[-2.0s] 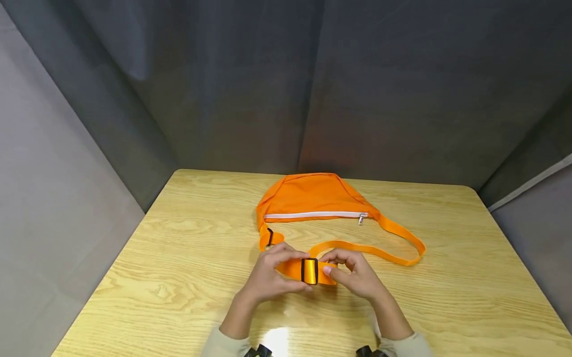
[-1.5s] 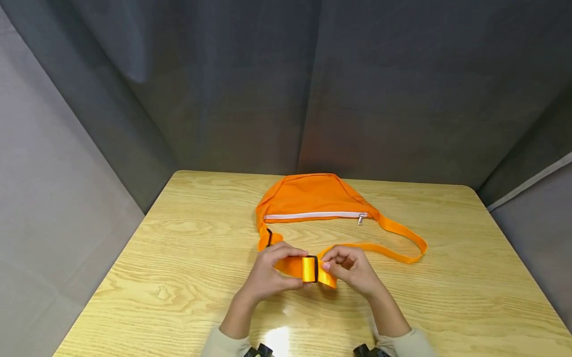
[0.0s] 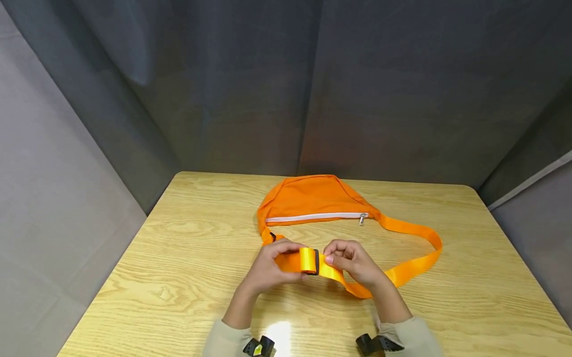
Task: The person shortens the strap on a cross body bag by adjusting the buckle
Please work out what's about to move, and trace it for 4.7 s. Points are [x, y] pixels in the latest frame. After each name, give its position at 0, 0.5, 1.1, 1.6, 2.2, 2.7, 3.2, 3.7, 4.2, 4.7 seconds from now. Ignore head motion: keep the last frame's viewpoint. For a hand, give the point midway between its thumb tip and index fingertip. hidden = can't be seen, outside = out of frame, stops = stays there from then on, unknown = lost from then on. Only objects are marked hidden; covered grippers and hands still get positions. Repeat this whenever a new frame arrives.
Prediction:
left hand: [314, 262] [313, 261] [317, 262] [316, 262] [302, 260] [293, 261] [302, 259] [294, 258] [310, 259] [293, 256]
right hand: [334, 258] [338, 259] [332, 257] [324, 263] [326, 263] [327, 263] [322, 266] [324, 265] [325, 264] [333, 264]

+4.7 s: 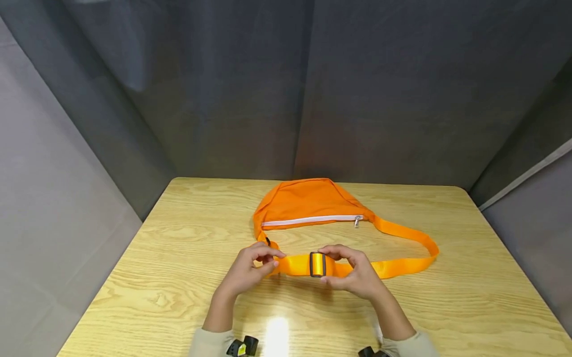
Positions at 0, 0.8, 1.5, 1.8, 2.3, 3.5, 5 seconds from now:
left hand: [289, 258] [322, 263] [318, 270] stops
right hand: [328, 264] [329, 262] [343, 266] [334, 265] [338, 265] [330, 264] [323, 268]

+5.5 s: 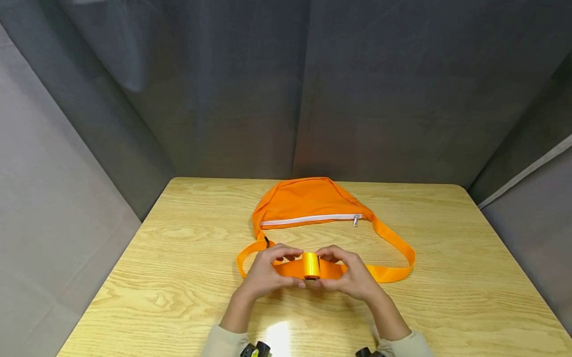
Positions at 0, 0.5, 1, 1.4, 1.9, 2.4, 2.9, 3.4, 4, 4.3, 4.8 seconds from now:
left hand: [311, 266] [298, 265] [287, 263] [277, 262] [302, 261] [293, 260] [283, 260] [278, 264] [307, 265] [300, 263] [298, 261]

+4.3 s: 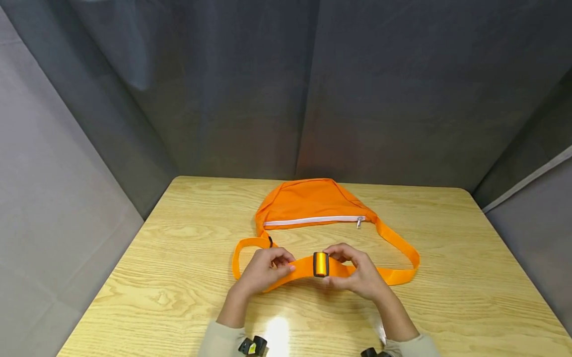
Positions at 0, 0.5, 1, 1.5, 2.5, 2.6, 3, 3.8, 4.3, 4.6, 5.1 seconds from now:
left hand: [303, 264] [301, 262] [321, 267] [314, 265] [316, 262] [316, 262] [321, 265] stops
right hand: [331, 264] [328, 266] [327, 267] [345, 264] [342, 259] [344, 259] [337, 260] [335, 261] [331, 261] [328, 265] [328, 265]

